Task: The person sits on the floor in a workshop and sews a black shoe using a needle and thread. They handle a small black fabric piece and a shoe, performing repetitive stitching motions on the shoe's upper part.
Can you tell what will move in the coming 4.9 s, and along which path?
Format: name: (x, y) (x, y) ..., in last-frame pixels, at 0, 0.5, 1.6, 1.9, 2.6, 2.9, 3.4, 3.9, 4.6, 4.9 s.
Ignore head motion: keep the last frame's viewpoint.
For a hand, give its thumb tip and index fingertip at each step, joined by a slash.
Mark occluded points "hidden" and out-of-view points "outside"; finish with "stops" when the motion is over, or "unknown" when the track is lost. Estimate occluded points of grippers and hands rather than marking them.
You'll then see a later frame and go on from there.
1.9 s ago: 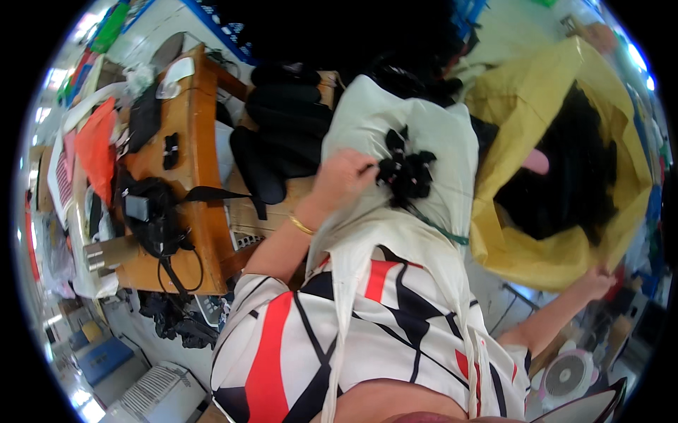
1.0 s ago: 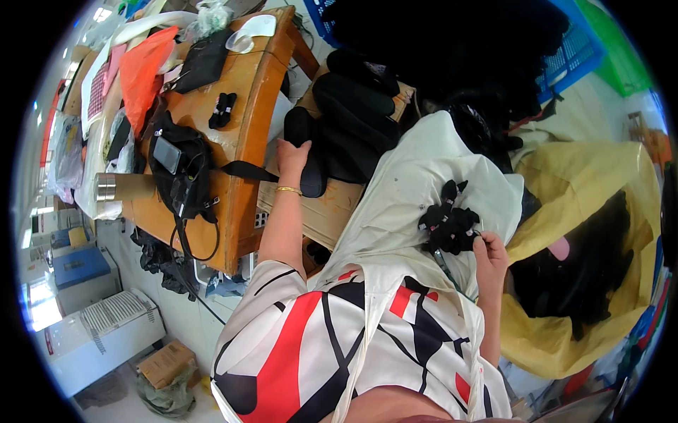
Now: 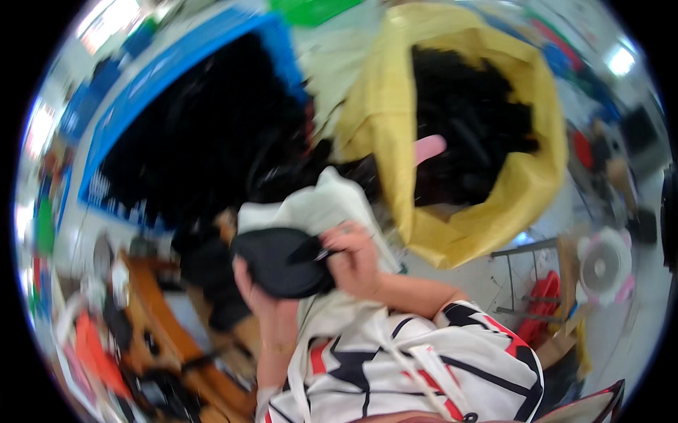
black shoe: (282, 262) (287, 271) (285, 287) (288, 287) (288, 287) (288, 287) (288, 288) (289, 289) (287, 254) (315, 255)
small black fabric bow: (314, 252) hidden (299, 291) (303, 291) hidden hidden hidden hidden (294, 265) (325, 265)
sewing needle with black thread: hidden hidden (309, 267) (306, 277) (307, 280) (307, 278) (297, 273) (303, 277) (526, 119) (545, 166)
left hand: (239, 255)/(257, 234) (298, 278)/(291, 295) (292, 276)/(299, 280) (296, 279)/(300, 278) (300, 281)/(300, 274) (298, 281)/(305, 281) (301, 281)/(306, 279) (308, 282)/(311, 275) (309, 272)/(302, 269) (330, 270)/(323, 259)
right hand: (332, 250)/(331, 244) (325, 232)/(325, 227) (315, 276)/(310, 266) (315, 283)/(315, 284) (315, 282)/(314, 283) (315, 282)/(313, 280) (307, 277)/(311, 275) (306, 272)/(306, 269) (539, 117)/(537, 120) (554, 159)/(550, 161)

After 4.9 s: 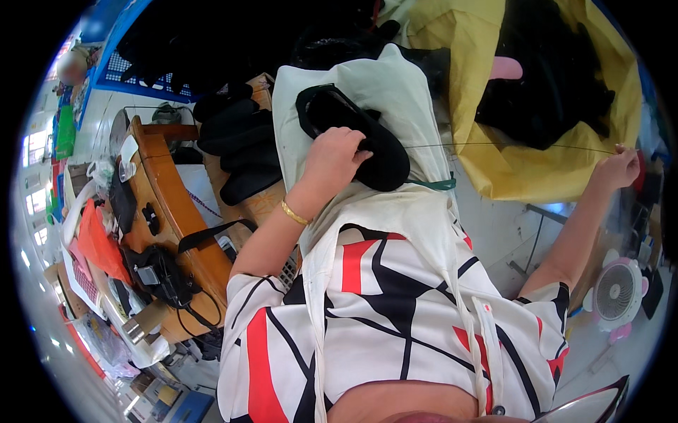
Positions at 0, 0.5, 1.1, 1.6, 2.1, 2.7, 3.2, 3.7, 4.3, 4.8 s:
small black fabric bow: (362, 147) (361, 156) (367, 158) (368, 158) (369, 158) (378, 163) (378, 162) (367, 158) (343, 165) (344, 173)
sewing needle with black thread: (621, 148) (614, 149) (375, 155) (374, 155) (374, 157) (385, 158) (384, 159) (373, 148) (350, 158) (351, 135)
left hand: (367, 154)/(361, 140) (375, 157)/(362, 149) (357, 149)/(367, 153) (359, 150)/(368, 153) (362, 152)/(368, 151) (376, 158)/(375, 155) (378, 161)/(378, 158) (372, 161)/(372, 155) (351, 169)/(351, 161) (351, 176)/(351, 168)
right hand: (631, 149)/(626, 147) (616, 141)/(615, 143) (391, 161)/(386, 154) (388, 160)/(383, 156) (389, 161)/(383, 156) (390, 161)/(389, 162) (387, 164)/(378, 139) (387, 150)/(377, 143) (357, 159)/(362, 155) (360, 122)/(358, 131)

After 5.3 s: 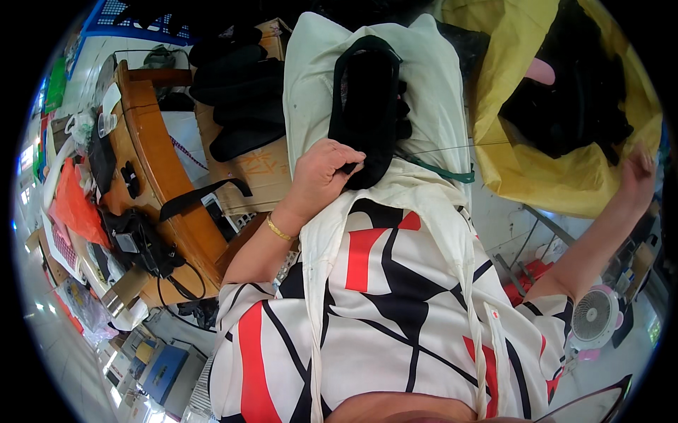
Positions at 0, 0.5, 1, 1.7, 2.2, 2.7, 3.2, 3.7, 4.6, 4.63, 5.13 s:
small black fabric bow: (354, 165) (353, 160) (363, 157) (364, 156) (358, 154) (356, 152) (361, 165) (362, 159) stops
sewing needle with black thread: (640, 150) (564, 100) (372, 155) (371, 151) (370, 150) (349, 141) (366, 109) hidden (365, 157) stops
right hand: (648, 156)/(648, 168) (573, 101)/(568, 96) (387, 160)/(384, 155) (387, 154)/(383, 148) (377, 153)/(377, 145) (361, 141)/(361, 135) (365, 89)/(369, 105) unknown

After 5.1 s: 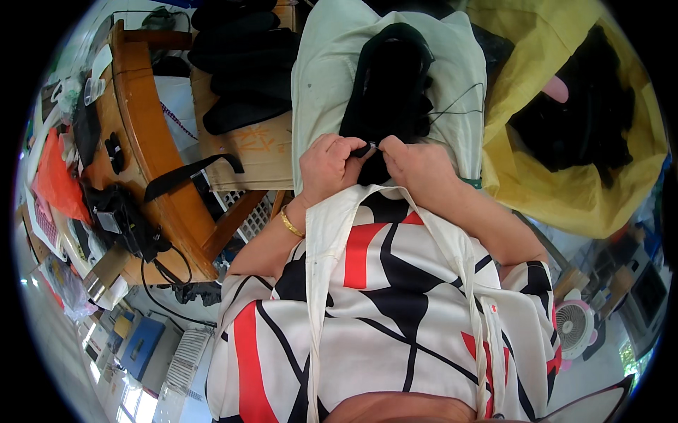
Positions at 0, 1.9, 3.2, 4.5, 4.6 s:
black shoe: (386, 102) (388, 103) (383, 105) (369, 111) (367, 110)
small black fabric bow: (370, 147) (372, 151) (380, 141) (351, 75) (351, 78)
sewing needle with black thread: (378, 148) hidden (387, 104) (362, 52) (360, 48)
left hand: (363, 154)/(360, 146) (366, 157)/(368, 146) (362, 170)/(339, 159) (352, 86)/(332, 77) (351, 90)/(333, 80)
right hand: (388, 159)/(389, 149) (626, 80)/(625, 79) (394, 128)/(406, 127) (369, 74)/(368, 55) (367, 81)/(363, 64)

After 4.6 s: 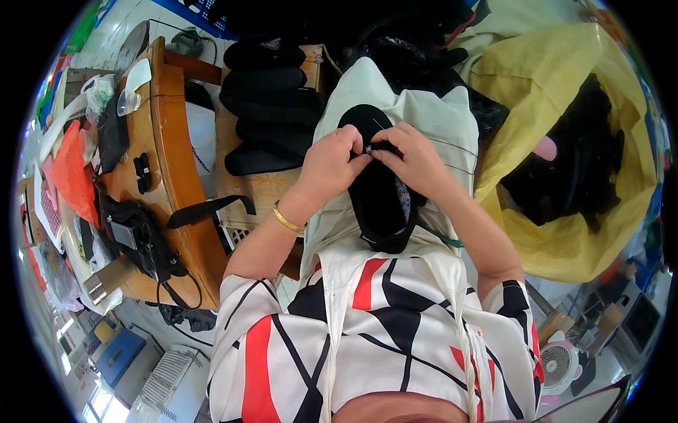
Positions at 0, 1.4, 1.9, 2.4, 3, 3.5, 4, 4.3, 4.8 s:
sewing needle with black thread: (378, 125) (415, 144) (475, 168) (433, 166) (370, 149) stops
left hand: (366, 161)/(353, 151) (357, 126)/(345, 134) (360, 128)/(350, 129) (388, 143)/(362, 132) (361, 135)/(351, 143) stops
right hand: (381, 155)/(378, 139) (435, 138)/(430, 160) (468, 176)/(468, 178) (440, 170)/(436, 163) (380, 164)/(378, 157) (375, 157)/(376, 152) (379, 158)/(378, 154) stops

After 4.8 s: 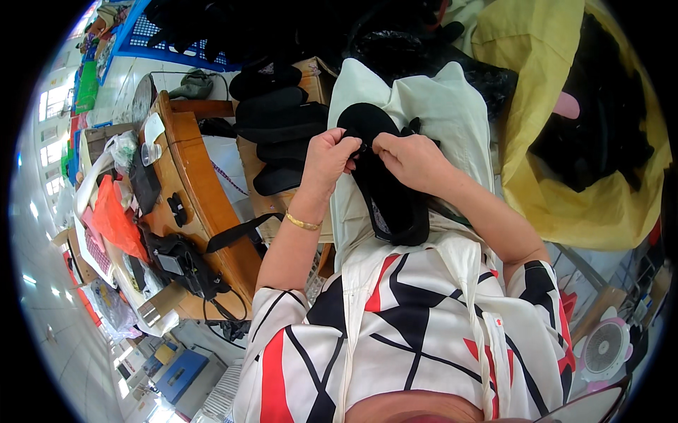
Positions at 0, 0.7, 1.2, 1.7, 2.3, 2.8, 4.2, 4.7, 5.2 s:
black shoe: (383, 176) (382, 175) (387, 175) (388, 178) (387, 174) (385, 176) (409, 196) (410, 192) (405, 189)
small black fabric bow: (362, 148) (361, 145) (367, 143) (362, 152) (365, 144) (360, 143) (424, 150) (433, 166) (423, 160)
sewing needle with black thread: (371, 147) (373, 148) (372, 126) (379, 114) (609, 139) (401, 126) (509, 136) (543, 173) (435, 157)
left hand: (358, 139)/(353, 148) (355, 136)/(355, 144) (363, 140)/(362, 146) (371, 153)/(358, 144) (360, 159)/(380, 145) (357, 154)/(358, 132) (423, 154)/(427, 137) (434, 163)/(428, 168) (421, 159)/(416, 163)
right hand: (385, 153)/(381, 150) (377, 153)/(380, 145) (375, 133)/(379, 129) (382, 94)/(379, 107) (618, 140)/(621, 137) (410, 131)/(409, 124) (515, 139)/(513, 136) (543, 184)/(544, 180) (448, 160)/(449, 154)

